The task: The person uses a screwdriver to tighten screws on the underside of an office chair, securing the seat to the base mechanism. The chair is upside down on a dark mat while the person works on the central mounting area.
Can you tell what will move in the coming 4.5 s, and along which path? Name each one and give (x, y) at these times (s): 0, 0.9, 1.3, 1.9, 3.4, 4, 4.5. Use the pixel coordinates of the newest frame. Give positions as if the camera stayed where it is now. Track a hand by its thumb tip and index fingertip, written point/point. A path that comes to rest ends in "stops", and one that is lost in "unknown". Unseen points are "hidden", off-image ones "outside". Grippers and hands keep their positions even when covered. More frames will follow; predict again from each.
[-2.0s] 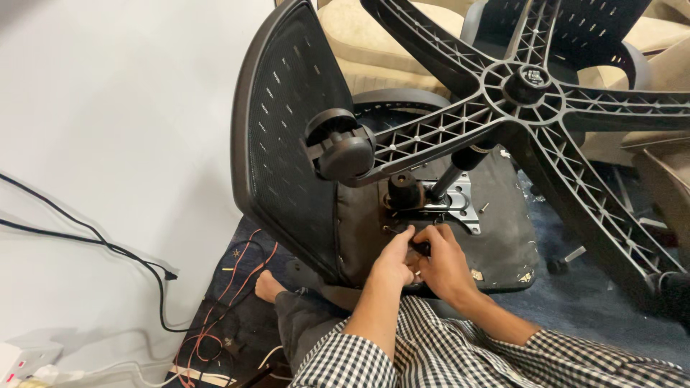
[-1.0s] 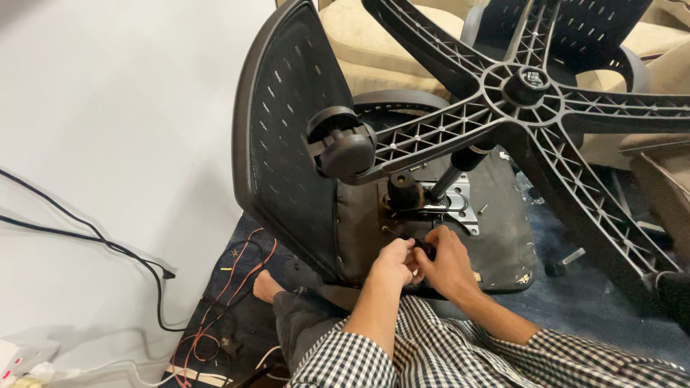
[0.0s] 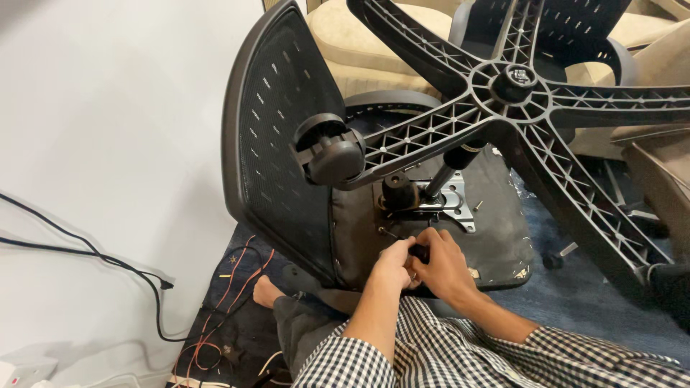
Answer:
right hand: (413, 259)/(423, 243) (406, 260)/(412, 245) (415, 262)/(413, 246) (417, 245)/(433, 233) (407, 258)/(422, 236) (420, 256)/(426, 240) (418, 251)/(431, 243)

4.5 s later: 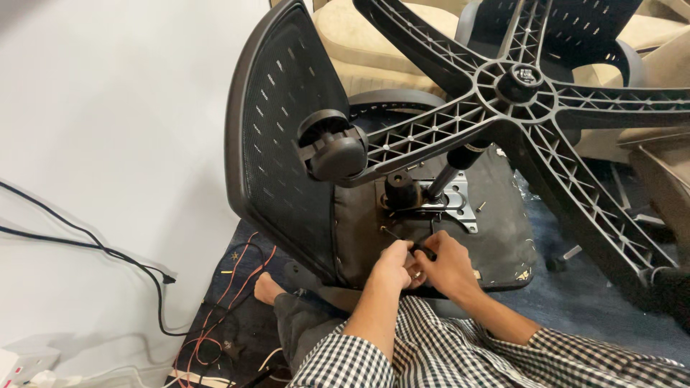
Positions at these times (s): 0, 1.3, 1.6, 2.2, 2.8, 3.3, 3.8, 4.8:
right hand: (418, 252)/(431, 244) (415, 260)/(416, 240) (416, 252)/(424, 237) (410, 257)/(414, 244) (417, 250)/(429, 236) (416, 249)/(424, 236) stops

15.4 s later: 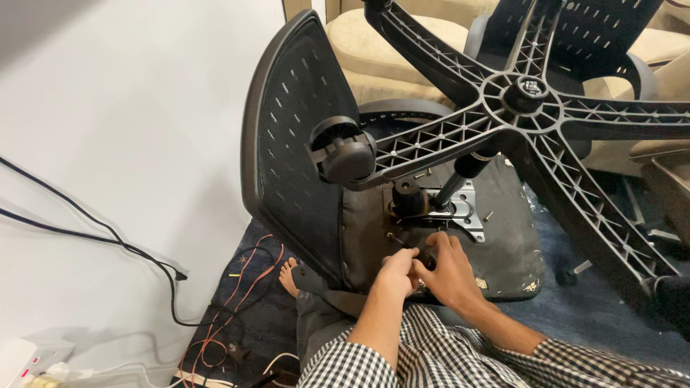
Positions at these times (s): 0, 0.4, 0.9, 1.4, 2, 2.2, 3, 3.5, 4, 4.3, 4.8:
right hand: (418, 264)/(434, 244) (414, 263)/(425, 244) (419, 254)/(433, 237) (421, 258)/(427, 243) (412, 263)/(424, 241) (419, 264)/(425, 248) (415, 266)/(419, 247) (417, 255)/(432, 242) (413, 265)/(418, 248) (414, 262)/(419, 246) (414, 257)/(432, 238)

